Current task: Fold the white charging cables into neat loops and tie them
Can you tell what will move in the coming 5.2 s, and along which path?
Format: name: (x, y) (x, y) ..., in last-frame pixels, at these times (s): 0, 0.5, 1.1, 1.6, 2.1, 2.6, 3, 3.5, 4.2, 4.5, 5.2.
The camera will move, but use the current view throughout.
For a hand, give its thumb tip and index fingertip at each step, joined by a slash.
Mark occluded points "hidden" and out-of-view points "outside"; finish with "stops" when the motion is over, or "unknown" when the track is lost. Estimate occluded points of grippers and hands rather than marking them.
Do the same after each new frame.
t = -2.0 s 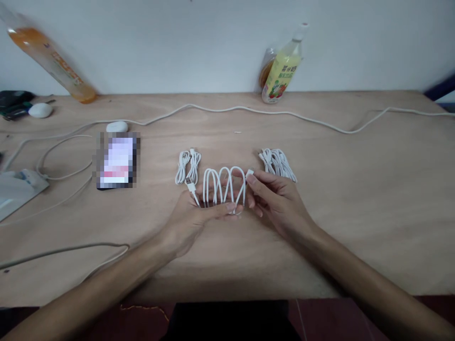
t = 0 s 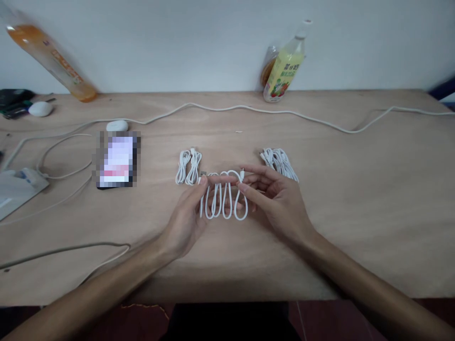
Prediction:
white charging cable: (224, 195) (224, 199) (222, 199) (225, 199) (228, 202) (228, 201) (231, 201) stops
left hand: (214, 172)/(237, 181) (218, 174)/(242, 190) (214, 173)/(241, 188) (221, 177)/(240, 190) (231, 183)/(243, 185) (236, 191)/(243, 181) (239, 197)/(248, 187) (236, 193)/(244, 188) (234, 189)/(244, 187) stops
right hand: (236, 185)/(237, 170) (241, 181)/(240, 181) (240, 181)/(242, 187) (236, 183)/(238, 188) (240, 185)/(241, 197) (233, 194)/(230, 200) (235, 192)/(236, 198) stops

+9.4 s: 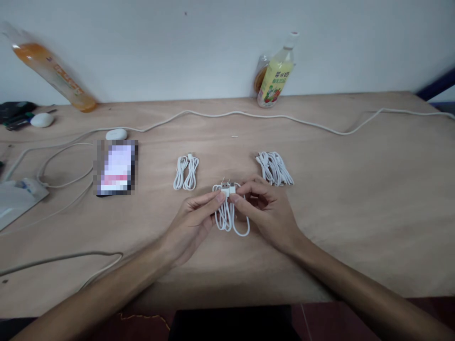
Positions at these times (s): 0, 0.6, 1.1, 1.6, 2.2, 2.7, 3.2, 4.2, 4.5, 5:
white charging cable: (230, 209) (226, 207) (224, 208) (223, 209) (220, 213) (220, 210) (218, 207) (219, 205) (220, 207) (221, 208)
left hand: (229, 193)/(238, 193) (227, 192)/(235, 192) (231, 194)/(234, 190) (234, 197)/(226, 197) (230, 194)/(227, 209) (224, 192)/(239, 198) (232, 196)/(239, 190) (238, 205)/(244, 194) (235, 204)/(243, 196) (232, 197)/(239, 193)
right hand: (230, 197)/(231, 204) (229, 197)/(229, 201) (228, 197)/(228, 204) (234, 195)/(231, 211) (231, 195)/(236, 219) (234, 193)/(241, 212) (233, 195)/(239, 216) (238, 195)/(237, 204) (238, 193)/(237, 204) (229, 195)/(231, 209)

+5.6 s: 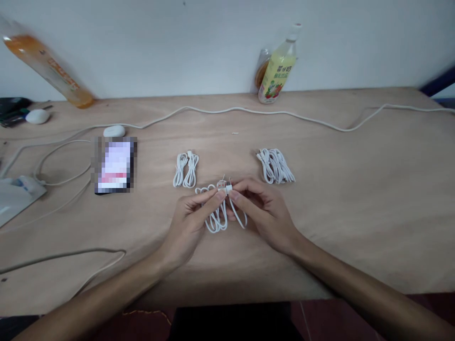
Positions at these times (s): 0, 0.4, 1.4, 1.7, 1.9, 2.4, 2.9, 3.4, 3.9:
left hand: (227, 191)/(239, 204) (232, 194)/(241, 197) (233, 196)/(237, 196) (233, 195)/(238, 199) (233, 195)/(238, 196) (233, 195)/(239, 195) (233, 195)/(239, 193) (234, 195)/(239, 193) (229, 191)/(237, 189)

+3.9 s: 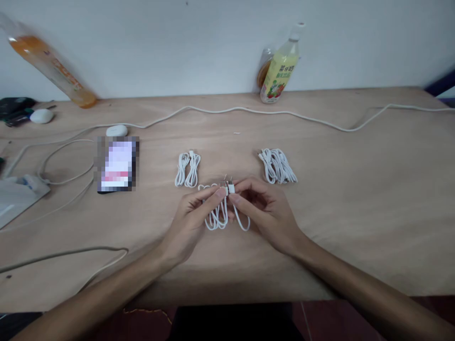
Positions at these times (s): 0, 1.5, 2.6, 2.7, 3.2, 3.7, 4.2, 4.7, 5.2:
white charging cable: (223, 207) (223, 204) (228, 204) (228, 203) (225, 204) (220, 209) (225, 210) (224, 212) (235, 223)
left hand: (231, 191)/(239, 189) (234, 193)/(236, 201) (219, 182)/(242, 179) (218, 182)/(240, 176) (219, 180)/(242, 177) (221, 184)/(234, 211) (248, 224)/(244, 199) (241, 220)/(244, 196) (244, 237)/(256, 225)
right hand: (227, 196)/(229, 201) (229, 194)/(237, 199) (228, 196)/(240, 196) (229, 195)/(240, 195) (226, 198)/(239, 201) (230, 197)/(230, 184) (226, 204)/(221, 203) (224, 209)/(226, 209) (225, 213)/(227, 230)

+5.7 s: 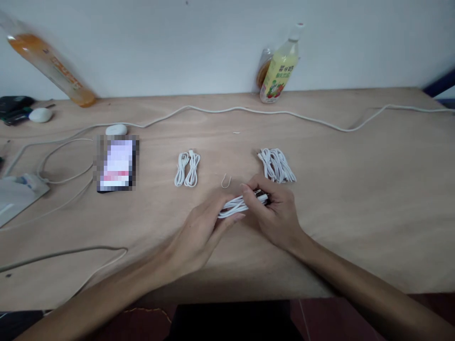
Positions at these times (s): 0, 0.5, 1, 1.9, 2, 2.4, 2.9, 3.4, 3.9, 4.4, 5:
white charging cable: (240, 205) (234, 208) (238, 218) (236, 225) (237, 228) (241, 229) (238, 228) (240, 224) (241, 221) stops
left hand: (245, 210)/(249, 202) (240, 205)/(236, 223) (240, 204)/(231, 235) (246, 211)/(236, 235) (250, 215)/(236, 237) (256, 220)/(247, 245) (252, 218)/(241, 236) (251, 218)/(240, 236) (250, 217)/(238, 235) (250, 215)/(243, 229) (249, 216)/(242, 234)
right hand: (243, 188)/(250, 206) (239, 197)/(238, 209) (239, 203)/(251, 229) (235, 208)/(247, 223) (236, 208)/(249, 226) (244, 209)/(255, 236) (242, 202)/(261, 231) (241, 200)/(258, 227) stops

